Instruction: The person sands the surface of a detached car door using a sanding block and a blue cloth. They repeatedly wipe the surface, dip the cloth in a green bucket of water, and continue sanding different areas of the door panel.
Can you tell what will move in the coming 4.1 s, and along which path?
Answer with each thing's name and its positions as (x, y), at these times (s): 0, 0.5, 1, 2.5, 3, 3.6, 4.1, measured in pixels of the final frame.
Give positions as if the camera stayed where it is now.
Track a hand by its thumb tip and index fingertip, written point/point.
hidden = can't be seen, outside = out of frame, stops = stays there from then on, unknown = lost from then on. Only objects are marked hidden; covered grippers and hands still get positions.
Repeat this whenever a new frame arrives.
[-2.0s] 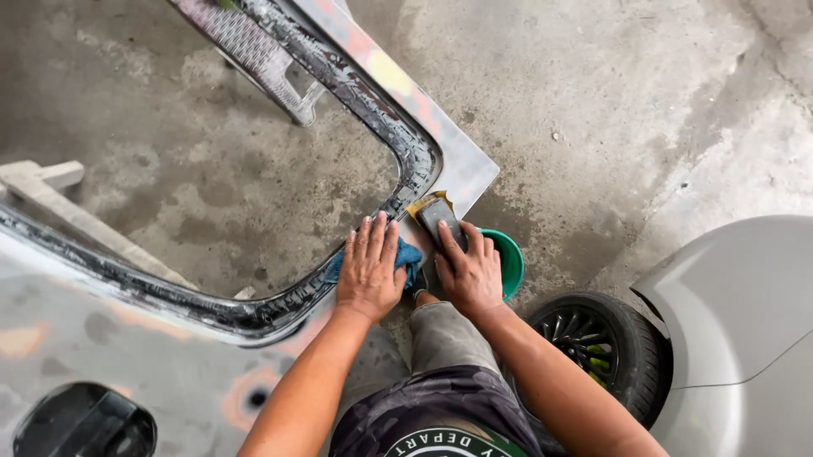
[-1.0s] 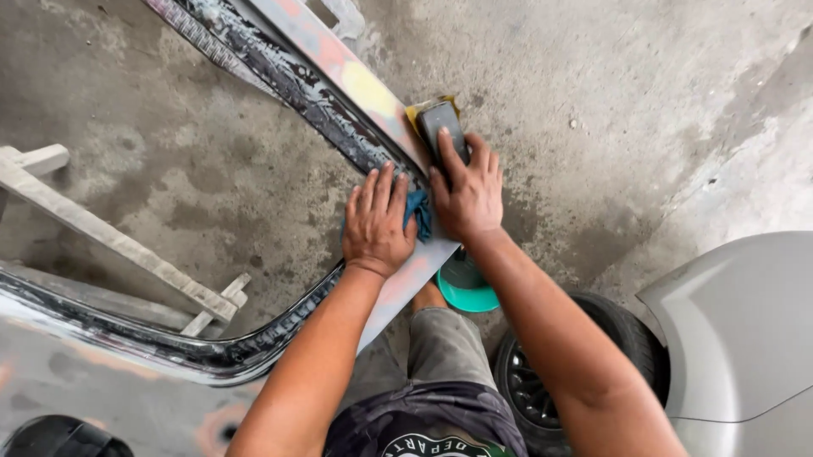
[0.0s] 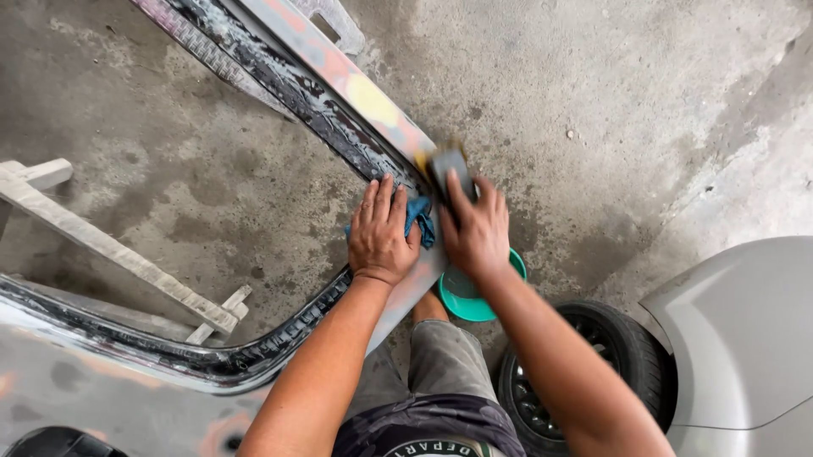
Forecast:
gray sanding block with yellow-backed sandpaper: (460, 199) (462, 241) (482, 244) (460, 151) (468, 220) (458, 214) (393, 288)
blue cloth: (404, 221) (399, 221) (402, 218) (401, 216) (398, 215) (355, 280) (337, 285)
left hand: (412, 223)/(400, 184) (409, 224)/(397, 186) (409, 227)/(397, 190) (408, 227)/(396, 188) (402, 229)/(403, 187) (359, 322)/(374, 294) (345, 328)/(351, 301)
right hand: (442, 212)/(452, 174) (452, 266)/(454, 228) (467, 267)/(470, 227) (442, 169)/(457, 128) (453, 233)/(466, 197) (448, 230)/(453, 190) (380, 310)/(387, 274)

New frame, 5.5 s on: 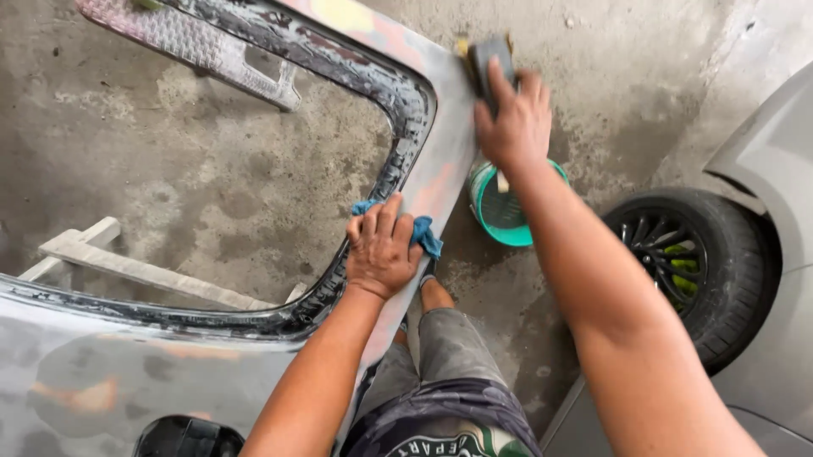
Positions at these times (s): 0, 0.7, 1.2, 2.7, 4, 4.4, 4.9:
gray sanding block with yellow-backed sandpaper: (498, 94) (474, 64) (464, 114) (454, 91) (365, 332) (403, 207) (394, 218)
blue cloth: (401, 230) (400, 228) (398, 222) (390, 227) (318, 324) (316, 327) (313, 328)
left hand: (416, 244)/(409, 219) (416, 242)/(411, 215) (416, 239)/(410, 212) (408, 239)/(400, 214) (335, 351)/(322, 331) (331, 358)/(320, 339) (327, 358)/(316, 340)
right hand: (479, 109)/(494, 61) (455, 88)/(466, 37) (450, 130)/(456, 83) (438, 109)/(447, 60) (363, 354)/(353, 324) (387, 219)/(391, 179) (379, 229)/(381, 190)

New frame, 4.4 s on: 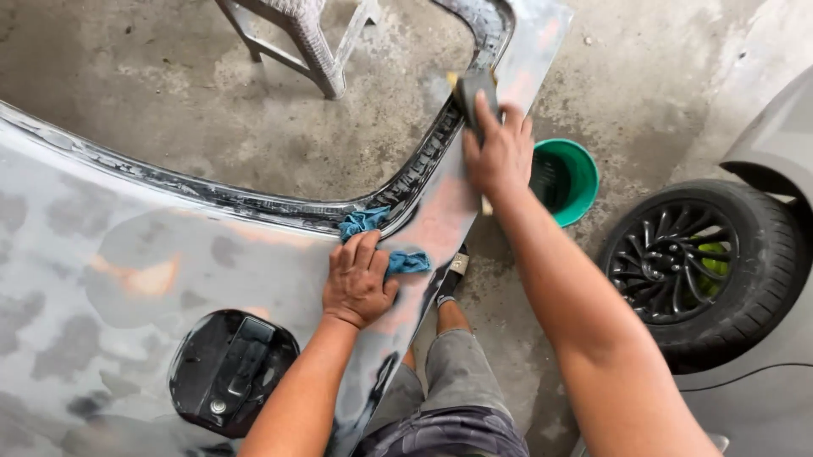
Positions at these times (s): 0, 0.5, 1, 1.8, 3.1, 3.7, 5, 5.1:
gray sanding block with yellow-backed sandpaper: (485, 123) (473, 134) (460, 186) (500, 128) (545, 74) (558, 66) (506, 128) (489, 169)
blue cloth: (381, 242) (377, 245) (374, 247) (435, 202) (453, 185) (445, 181) (428, 199) (414, 220)
left hand: (392, 277)/(385, 254) (387, 279)/(380, 256) (384, 281)/(377, 259) (452, 227)/(457, 187) (469, 217)/(471, 171) (462, 213)/(463, 166) (440, 227)/(437, 194) (421, 252)/(420, 222)
right hand: (467, 136)/(480, 93) (458, 146)/(469, 104) (455, 205)/(458, 165) (479, 150)/(491, 106) (515, 124)/(522, 81) (526, 119)/(537, 75) (479, 149)/(490, 102) (464, 185)/(474, 138)

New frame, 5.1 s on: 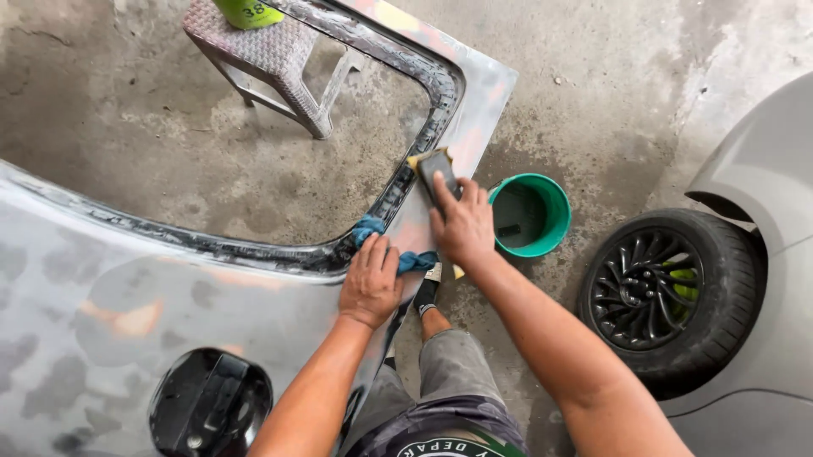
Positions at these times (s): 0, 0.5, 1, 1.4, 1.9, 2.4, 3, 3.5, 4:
gray sanding block with yellow-backed sandpaper: (446, 198) (384, 388) (334, 444) outside stops
blue cloth: (390, 248) (333, 358) (305, 429) (374, 405) (425, 417) (430, 422) outside outside outside
left hand: (398, 277)/(395, 249) (338, 391)/(334, 362) (300, 438)/(295, 417) (367, 439)/(367, 412) outside/(417, 436) (394, 430)/(386, 432) outside/(446, 456) outside outside/(425, 451)
right hand: (433, 214)/(438, 173) (387, 349)/(391, 306) (336, 384)/(353, 345) (372, 414)/(372, 391) (435, 423)/(423, 407) (463, 429)/(453, 409) outside outside outside

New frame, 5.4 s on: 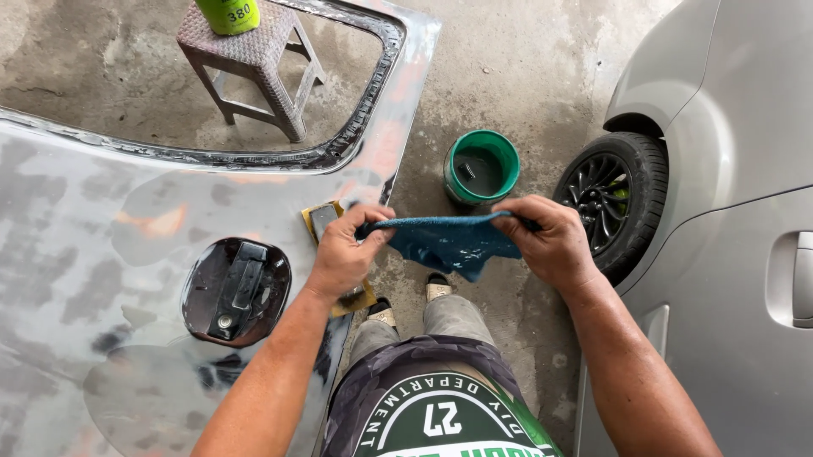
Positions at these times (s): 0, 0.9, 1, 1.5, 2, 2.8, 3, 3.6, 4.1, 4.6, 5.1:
gray sanding block with yellow-backed sandpaper: (337, 256) (337, 256) (337, 256) (337, 256) (337, 256) (337, 256) (337, 256) (334, 243) (348, 197) (389, 95) (407, 42)
blue cloth: (445, 241) (443, 241) (443, 229) (448, 221) (453, 225) (423, 237) (417, 242) (371, 194) (422, 79) (423, 68) (393, 19)
left hand: (392, 232)/(392, 227) (383, 232)/(397, 241) (382, 233)/(389, 236) (381, 228)/(376, 221) (369, 234)/(367, 216) (423, 281)/(430, 244) (365, 268)/(364, 249) (366, 263)/(323, 237) (366, 251)/(341, 226) (398, 165)/(386, 138) (417, 123)/(412, 90)
right hand: (497, 220)/(497, 211) (498, 227)/(485, 236) (500, 228)/(490, 231) (515, 216)/(522, 210) (529, 223)/(556, 181) (440, 238)/(444, 231) (424, 231)/(426, 221) (352, 236)/(349, 202) (409, 107)/(407, 85) (409, 101)/(410, 74) (387, 30)/(384, 8)

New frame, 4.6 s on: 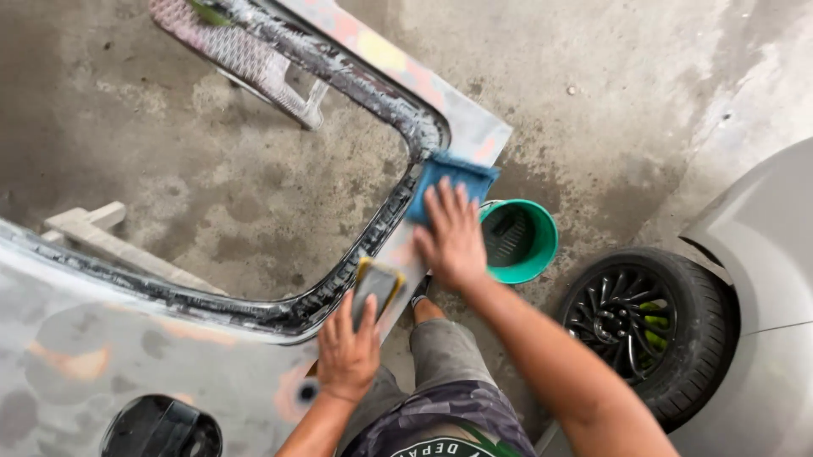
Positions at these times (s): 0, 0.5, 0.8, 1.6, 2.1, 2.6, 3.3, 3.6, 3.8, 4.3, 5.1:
gray sanding block with yellow-backed sandpaper: (366, 308) (408, 247) (409, 257) outside outside outside outside (605, 417) (615, 383) (539, 270) (513, 254)
blue cloth: (451, 190) (437, 86) (448, 91) (349, 367) outside outside outside (586, 430) (589, 399) (535, 283) (512, 261)
left hand: (376, 328)/(369, 294) (413, 285)/(418, 247) (411, 291)/(416, 254) outside/(237, 428) outside/(252, 441) outside (540, 410)/(541, 392) (547, 366)/(548, 364) (559, 346)/(558, 338) (517, 265)/(512, 253) (498, 248)/(498, 253)
right hand: (417, 234)/(431, 192) (424, 105)/(430, 63) (436, 115)/(440, 72) (327, 402)/(326, 367) outside outside outside/(558, 445) outside/(583, 400) (572, 415)/(586, 371) (539, 287)/(545, 274) (511, 258)/(513, 258)

